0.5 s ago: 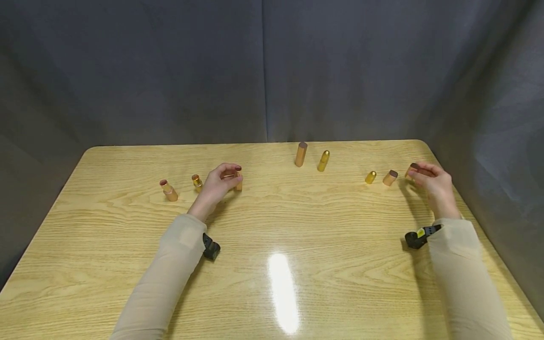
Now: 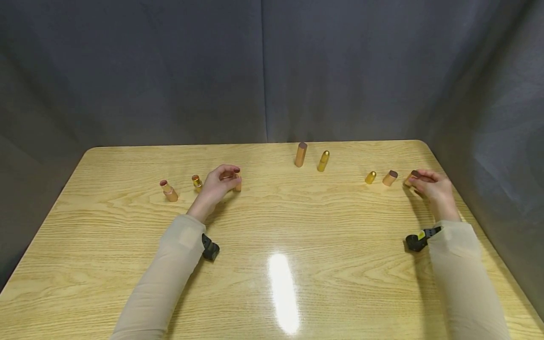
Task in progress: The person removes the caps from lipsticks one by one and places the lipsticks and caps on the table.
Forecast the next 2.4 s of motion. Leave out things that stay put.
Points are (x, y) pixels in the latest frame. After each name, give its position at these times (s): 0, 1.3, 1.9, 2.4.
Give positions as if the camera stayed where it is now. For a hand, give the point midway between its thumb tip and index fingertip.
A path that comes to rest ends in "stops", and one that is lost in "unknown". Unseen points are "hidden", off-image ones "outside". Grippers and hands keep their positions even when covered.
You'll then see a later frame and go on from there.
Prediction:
right hand: (403, 174) (408, 180) (417, 169) (405, 155)

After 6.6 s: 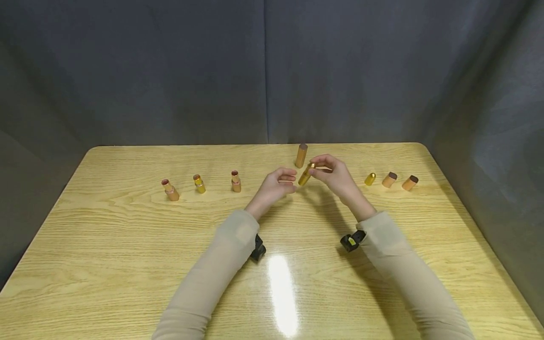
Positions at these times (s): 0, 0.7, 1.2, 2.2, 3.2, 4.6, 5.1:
gold lipstick: (304, 178) (298, 186) (296, 187) (293, 189) (291, 189) (293, 189) (286, 186)
gold bullet-shaped lipstick cap: (310, 168) (303, 171) (303, 171) (303, 174) (299, 175) (303, 172) (309, 163)
right hand: (309, 167) (303, 168) (301, 171) (303, 173) (298, 174) (303, 172) (308, 161)

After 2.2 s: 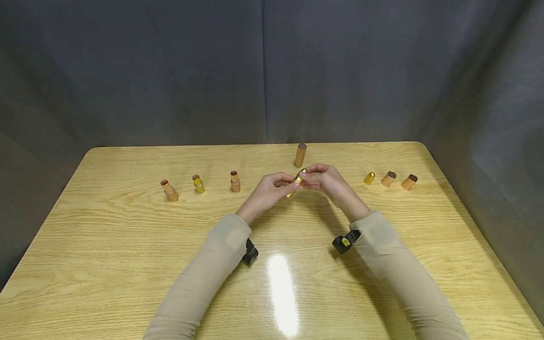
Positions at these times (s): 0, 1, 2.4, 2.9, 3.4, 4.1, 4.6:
gold lipstick: (292, 189) (290, 189) (292, 189) (285, 185) (272, 178) (261, 170) (247, 164)
gold bullet-shaped lipstick cap: (302, 174) (298, 175) (302, 172) (308, 163) (316, 160) (326, 160) (337, 161)
left hand: (298, 182) (294, 182) (296, 179) (288, 177) (276, 170) (265, 162) (252, 157)
right hand: (302, 173) (298, 174) (302, 171) (307, 161) (314, 158) (323, 159) (333, 160)

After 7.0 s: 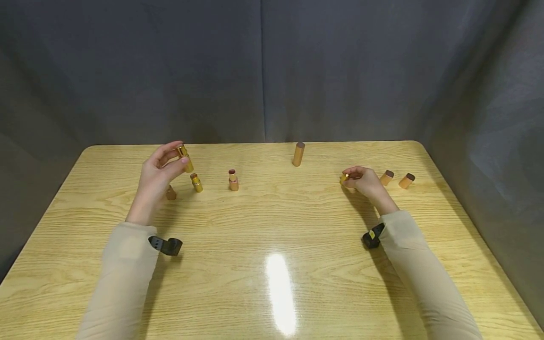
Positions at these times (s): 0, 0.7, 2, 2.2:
gold lipstick: (185, 159) (155, 162) (144, 186) (147, 189)
left hand: (193, 151) (161, 155) (153, 178) (155, 180)
right hand: (339, 178) (339, 177) (333, 146) (326, 145)

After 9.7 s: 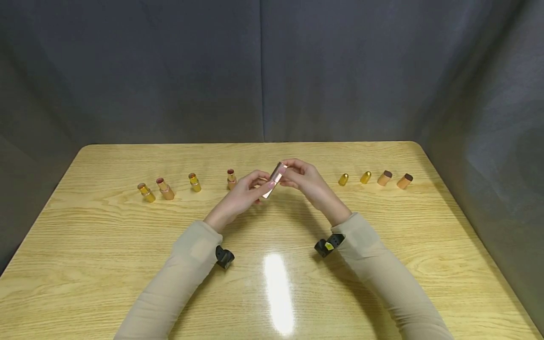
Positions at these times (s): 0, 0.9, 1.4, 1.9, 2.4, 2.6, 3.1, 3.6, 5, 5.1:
rose-gold lipstick: (269, 189) (261, 179) (240, 171) (199, 167) (164, 168) (150, 170) (124, 175) (112, 179) (127, 193) (128, 193)
rose-gold lipstick cap: (279, 171) (298, 159) (303, 161) (310, 163) (313, 166) (313, 167) (315, 172) (316, 175) stops
left hand: (275, 180) (265, 176) (244, 170) (205, 163) (173, 166) (160, 168) (135, 172) (125, 176) (139, 189) (140, 189)
right hand: (280, 167) (299, 156) (304, 158) (309, 161) (311, 165) (311, 166) (312, 170) (314, 173) stops

